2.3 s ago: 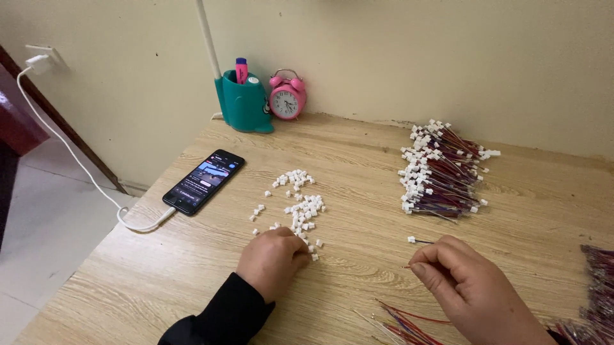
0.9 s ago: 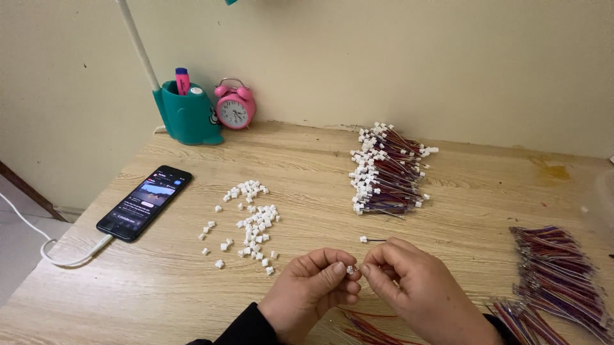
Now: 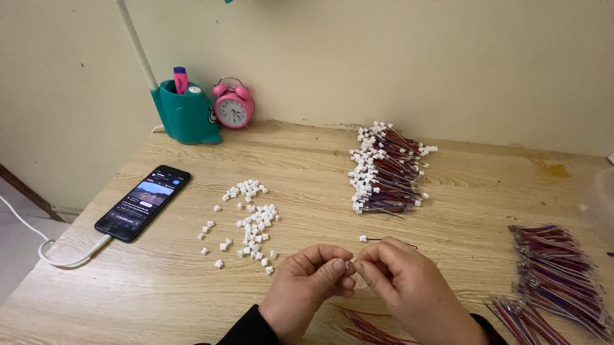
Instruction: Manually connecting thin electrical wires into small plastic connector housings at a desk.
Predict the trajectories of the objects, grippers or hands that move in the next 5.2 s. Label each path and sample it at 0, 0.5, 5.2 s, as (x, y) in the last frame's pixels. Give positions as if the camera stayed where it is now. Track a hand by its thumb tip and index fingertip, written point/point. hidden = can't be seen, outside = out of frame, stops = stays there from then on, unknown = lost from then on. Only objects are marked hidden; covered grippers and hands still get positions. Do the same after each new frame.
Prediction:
left hand: (342, 264)/(347, 258) (342, 265)/(348, 263) (108, 220)/(137, 202)

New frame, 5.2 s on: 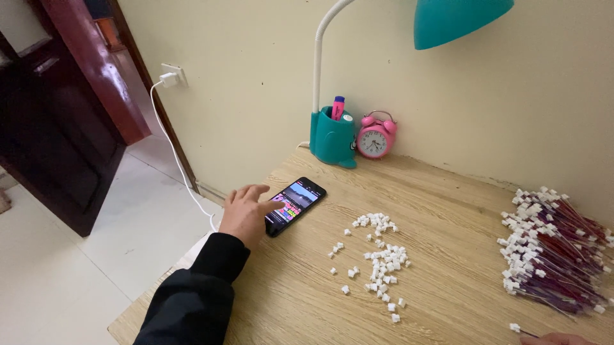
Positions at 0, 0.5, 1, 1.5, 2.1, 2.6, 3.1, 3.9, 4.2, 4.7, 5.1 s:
left hand: (259, 215)/(283, 206) (264, 217)/(287, 208) (255, 209)/(283, 198) (388, 290)/(403, 273) outside outside outside (396, 297)/(397, 289) (396, 305)/(399, 303) (406, 314)/(404, 315) outside

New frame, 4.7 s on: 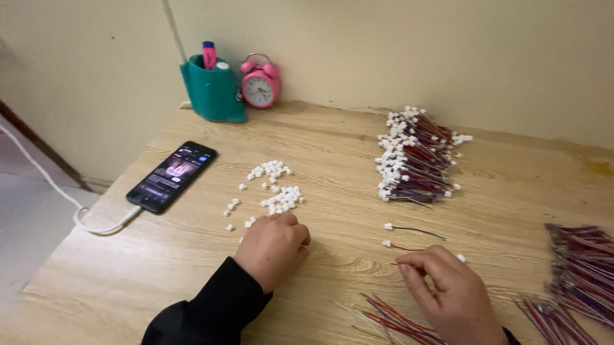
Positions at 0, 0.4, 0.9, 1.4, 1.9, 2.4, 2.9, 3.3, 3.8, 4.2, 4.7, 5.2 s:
thin red wire: (398, 264) (396, 268) (395, 270) (394, 273) (394, 274) (391, 276) (403, 246) (405, 245) (412, 247) (401, 265) (396, 270) (393, 276)
small white connector housing: hidden (370, 258) (376, 265) (379, 270) (382, 273) (383, 276) (381, 242) (381, 217) (378, 238) (375, 257) (377, 266) (381, 274)
left hand: (304, 243)/(303, 245) (368, 258)/(371, 253) (370, 257)/(376, 261) (373, 261)/(378, 265) (378, 266)/(379, 272) (378, 269)/(380, 276) (317, 222)/(318, 214) (358, 230)/(361, 219) (380, 215)/(372, 216) (371, 256)/(383, 253) (372, 265)/(385, 265) (376, 271)/(386, 272)
right hand: (406, 270)/(399, 265) (403, 274)/(400, 270) (399, 276)/(399, 273) (398, 275)/(400, 274) (395, 276)/(398, 275) (395, 278)/(396, 278) (410, 252)/(407, 246) (411, 249)/(410, 245) (415, 253)/(412, 247) (406, 270)/(402, 262) (400, 273)/(401, 271) (395, 276)/(399, 278)

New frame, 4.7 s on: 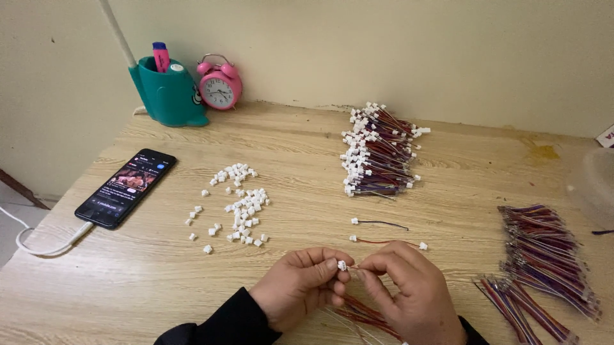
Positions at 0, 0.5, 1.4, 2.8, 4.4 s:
thin red wire: (356, 268) (356, 274) (359, 263) (368, 264) (368, 264)
small white connector housing: (342, 265) (347, 273) (348, 261) (358, 254) (358, 254)
thin dark wire: hidden hidden hidden (343, 302) (363, 273)
left hand: (337, 265)/(350, 263) (341, 270)/(352, 270) (337, 262)/(339, 246) (331, 304)/(330, 291) (285, 236)/(285, 239)
right hand: (361, 270)/(362, 269) (357, 274)/(361, 276) (359, 266)/(358, 259) (370, 325)/(381, 316) (372, 276)/(370, 276)

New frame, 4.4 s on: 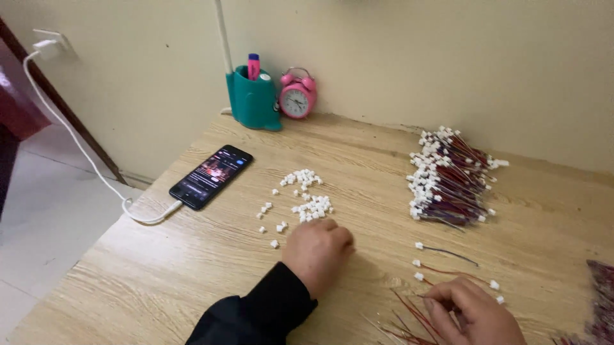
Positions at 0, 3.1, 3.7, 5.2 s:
left hand: (347, 243)/(346, 247) (200, 182)/(217, 170) (318, 224)/(319, 221) (405, 292)/(409, 283)

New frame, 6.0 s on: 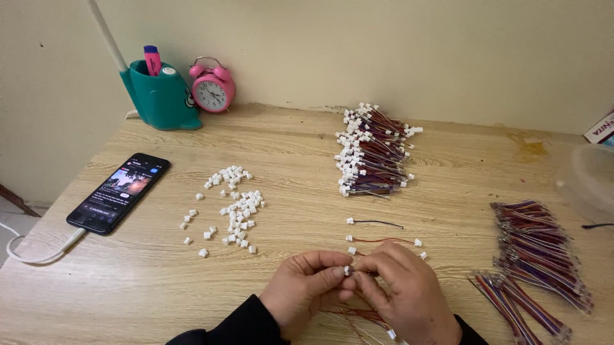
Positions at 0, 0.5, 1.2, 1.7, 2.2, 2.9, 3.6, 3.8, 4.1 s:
thin dark wire: (355, 272) (355, 273) (372, 245) (383, 247) (383, 247) (383, 247) hidden hidden hidden
small white connector housing: (346, 271) (348, 272) (360, 245) (357, 246) (357, 246) (357, 246) hidden hidden hidden
thin reddish wire: hidden hidden hidden hidden hidden (347, 271) (364, 245) (370, 254) (362, 253)
small white connector housing: hidden hidden hidden hidden hidden hidden (323, 219) (352, 237) (345, 241)
left hand: (342, 271)/(347, 262) (345, 272)/(351, 263) (256, 241)/(268, 231) (299, 258)/(299, 255) (335, 292)/(325, 286) (260, 248)/(258, 252) (319, 223)/(322, 214) (348, 240)/(354, 228) (344, 245)/(346, 234)
right hand: (355, 272)/(358, 270) (356, 273)/(357, 271) (368, 249)/(369, 244) (364, 277)/(365, 265) (363, 300)/(370, 299) (357, 284)/(350, 265) (373, 253)/(366, 247) (378, 260)/(373, 254) (371, 262)/(364, 255)

